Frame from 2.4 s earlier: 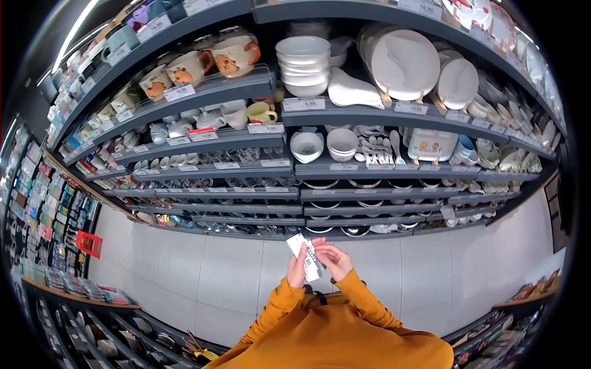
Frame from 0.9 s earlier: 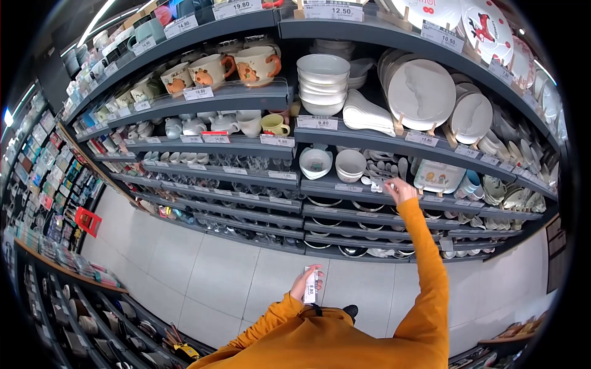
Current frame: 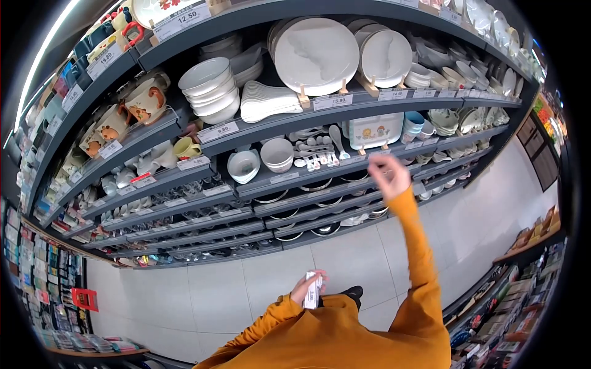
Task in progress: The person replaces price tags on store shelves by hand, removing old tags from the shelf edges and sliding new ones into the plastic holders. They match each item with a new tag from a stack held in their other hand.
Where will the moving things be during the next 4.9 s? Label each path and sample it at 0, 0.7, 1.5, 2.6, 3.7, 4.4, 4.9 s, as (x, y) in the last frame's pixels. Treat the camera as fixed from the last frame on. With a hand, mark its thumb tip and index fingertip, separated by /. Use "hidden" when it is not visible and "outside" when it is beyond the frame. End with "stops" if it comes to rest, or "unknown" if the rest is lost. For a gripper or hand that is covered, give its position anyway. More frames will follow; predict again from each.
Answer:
stack of price tags: (312, 290) (370, 280) (385, 259) (391, 266) (433, 201) (455, 160) (466, 180)
14.50 price tag: (392, 94) (384, 91) (393, 253) (392, 268) (431, 204) (453, 163) (465, 183)
white price tag: (425, 93) (425, 93) (425, 93) (425, 93) (425, 93) (435, 140) hidden
left hand: (317, 274)/(323, 270) (367, 264)/(374, 261) (380, 245)/(374, 236) (381, 255)/(387, 246) (432, 187)/(430, 184) (446, 146)/(452, 144) (462, 168)/(456, 167)
right hand: (373, 169)/(373, 160) (396, 89)/(394, 82) (400, 247)/(395, 243) (394, 250)/(389, 248) (468, 100)/(467, 93) (468, 130)/(467, 128) (469, 141)/(468, 140)

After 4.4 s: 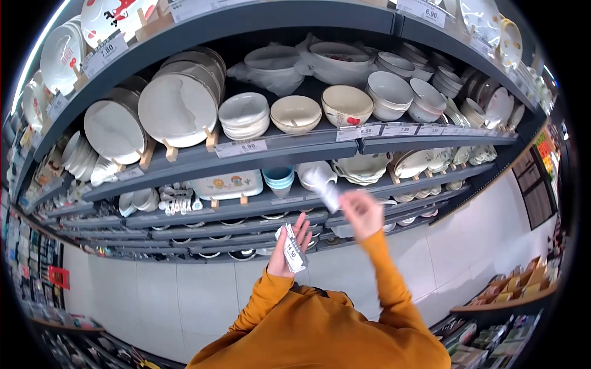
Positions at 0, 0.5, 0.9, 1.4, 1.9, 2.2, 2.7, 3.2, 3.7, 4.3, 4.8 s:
stack of price tags: (293, 249) (344, 267) (355, 286) (360, 269) (390, 269) (395, 271) (395, 237) (393, 233) (430, 238) (443, 235) (442, 242)
14.50 price tag: (293, 251) (345, 269) (357, 287) (361, 271) hidden hidden hidden hidden hidden hidden hidden
33.50 price tag: hidden (376, 190) (371, 190) (379, 230) (393, 270) (398, 272) (397, 238) (394, 233) (433, 239) hidden hidden
3.50 price tag: (430, 130) (430, 130) (430, 130) (430, 130) (430, 130) (430, 130) (405, 200) hidden hidden hidden hidden
26.50 price tag: hidden hidden hidden hidden hidden hidden hidden hidden (442, 176) (450, 230) (443, 243)
left hand: (282, 226)/(299, 224) (335, 251)/(338, 243) (348, 271)/(349, 264) (354, 253)/(355, 246) (394, 254)/(392, 248) (400, 257)/(402, 250) (390, 219)/(400, 217) (394, 215)/(394, 213) (434, 224)/(432, 223) (444, 223)/(441, 220) (447, 232)/(445, 231)
right hand: (342, 203)/(342, 200) (386, 202)/(386, 199) (381, 186)/(383, 182) (390, 240)/(390, 236) (449, 192)/(449, 185) (448, 135)/(448, 127) (425, 206)/(423, 204) (441, 198)/(442, 193) (447, 175)/(447, 174) (458, 222)/(455, 220) (482, 132)/(481, 128)

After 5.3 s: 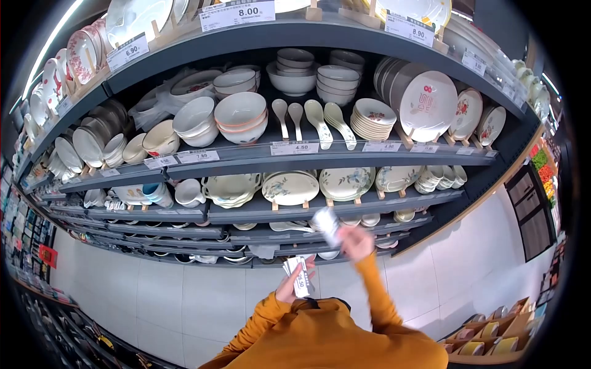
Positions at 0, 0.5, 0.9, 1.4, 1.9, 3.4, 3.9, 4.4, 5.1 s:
stack of price tags: (298, 276) (297, 282) (320, 284) (393, 273) (421, 270) (422, 268) (396, 286) (357, 322) (287, 336)
white price tag: hidden hidden (394, 201) (406, 256) hidden hidden hidden hidden hidden
white price tag: (465, 150) (465, 150) (465, 150) (465, 150) (465, 150) (448, 196) hidden hidden hidden
4.50 price tag: (295, 148) (295, 148) (295, 148) (295, 148) (295, 148) (295, 148) (295, 148) (295, 148) (290, 327)
left hand: (299, 264)/(312, 267) (296, 268)/(306, 267) (322, 272)/(328, 271) (392, 259)/(393, 259) (423, 260)/(421, 257) (420, 257)/(419, 254) (396, 276)/(394, 271) (355, 312)/(361, 304) (279, 329)/(286, 318)
right hand: (341, 236)/(340, 235) (358, 249)/(359, 246) (401, 202)/(401, 197) (412, 255)/(411, 257) (483, 154)/(483, 147) (453, 202)/(453, 203) (416, 263)/(415, 262) (320, 149)/(319, 134) (302, 322)/(301, 322)

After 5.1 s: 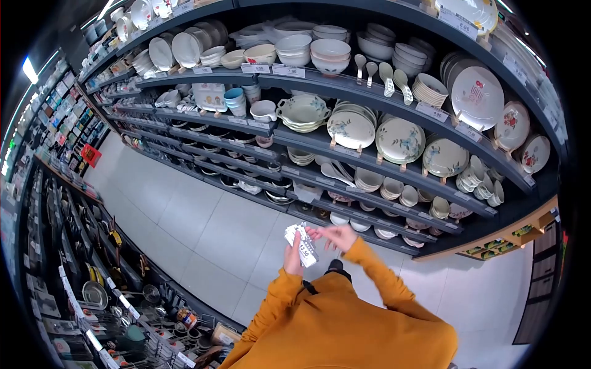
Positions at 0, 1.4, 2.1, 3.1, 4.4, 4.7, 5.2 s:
stack of price tags: (301, 244) (286, 218) (186, 198) (176, 156) (168, 135) (178, 136) (182, 134)
5.90 price tag: (202, 70) (202, 70) (202, 70) (196, 67) (199, 69) (202, 69) (205, 55)
left hand: (298, 232)/(308, 228) (286, 209)/(294, 206) (183, 192)/(194, 190) (175, 154)/(186, 152) (169, 131)/(176, 133) (179, 132)/(186, 134) (182, 129)/(190, 132)
right hand: (321, 232)/(319, 236) (280, 138)/(282, 133) (216, 153)/(218, 155) (195, 63)/(199, 65) (194, 67)/(202, 70) (198, 68)/(207, 69) (200, 58)/(206, 61)

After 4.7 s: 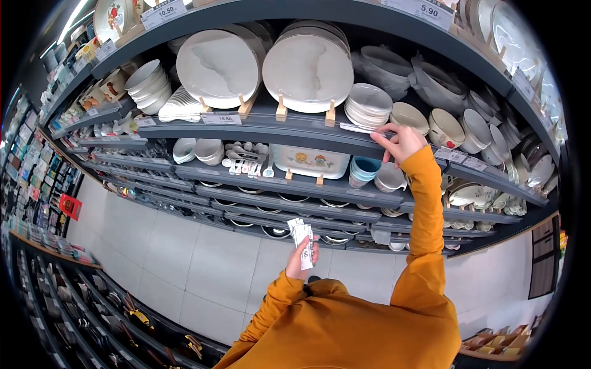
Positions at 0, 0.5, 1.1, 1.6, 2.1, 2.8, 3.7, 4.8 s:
stack of price tags: (302, 243) (314, 241) (280, 251) (287, 289) (182, 271) (170, 280) (184, 228) (129, 234)
5.90 price tag: (356, 128) (373, 105) (292, 260) hidden hidden hidden hidden hidden
19.80 price tag: hidden hidden hidden (269, 180) (190, 278) hidden hidden hidden
white price tag: (209, 172) (209, 172) (209, 172) (209, 172) (209, 172) (209, 172) (197, 188) hidden
left hand: (305, 238)/(316, 238) (315, 235)/(328, 235) (283, 245)/(290, 243) (287, 286)/(299, 288) (178, 267)/(193, 261) (168, 270)/(165, 258) (176, 212)/(186, 211) (129, 224)/(137, 229)
right hand: (375, 137)/(379, 136) (390, 120)/(386, 123) (302, 233)/(306, 242) (276, 179)/(280, 180) (194, 271)/(195, 272) (192, 202)/(195, 196) (194, 191)/(196, 191) (123, 138)/(126, 137)

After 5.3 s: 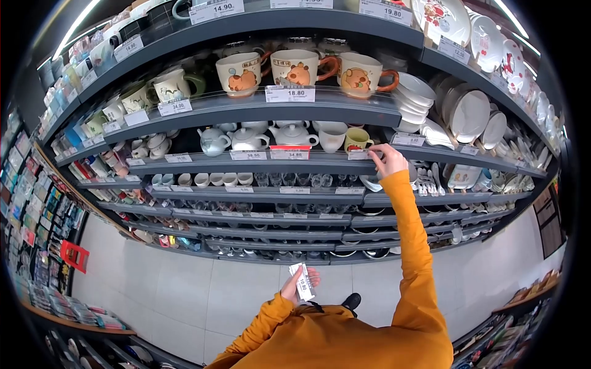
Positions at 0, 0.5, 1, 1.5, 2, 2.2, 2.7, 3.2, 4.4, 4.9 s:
stack of price tags: (302, 281) (298, 283) (283, 294) (282, 310) (289, 301) (306, 297) (348, 301) (362, 314) (336, 307) (239, 278)
white price tag: (362, 155) (304, 259) hidden hidden hidden hidden hidden hidden hidden hidden
white price tag: (295, 190) (295, 190) (295, 190) (296, 185) (293, 290) hidden hidden hidden hidden hidden
6.80 price tag: (407, 139) (407, 139) (407, 139) (407, 139) (407, 139) (407, 139) (407, 139) (407, 139) (342, 309) (243, 279)
left hand: (299, 266)/(314, 270) (288, 269)/(303, 266) (273, 282)/(274, 274) (272, 297)/(285, 292) (275, 288)/(289, 284) (307, 286)/(311, 283) (352, 291)/(349, 279) (365, 303)/(362, 294) (327, 299)/(328, 284) (231, 266)/(236, 254)
right hand: (372, 153)/(374, 152) (317, 263)/(317, 260) (310, 205)/(311, 196) (305, 186)/(308, 184) (302, 295)/(306, 295) (316, 300)/(321, 300) (354, 303)/(347, 306) (431, 152)/(435, 142) (342, 311)/(336, 309) (260, 177)/(263, 172)

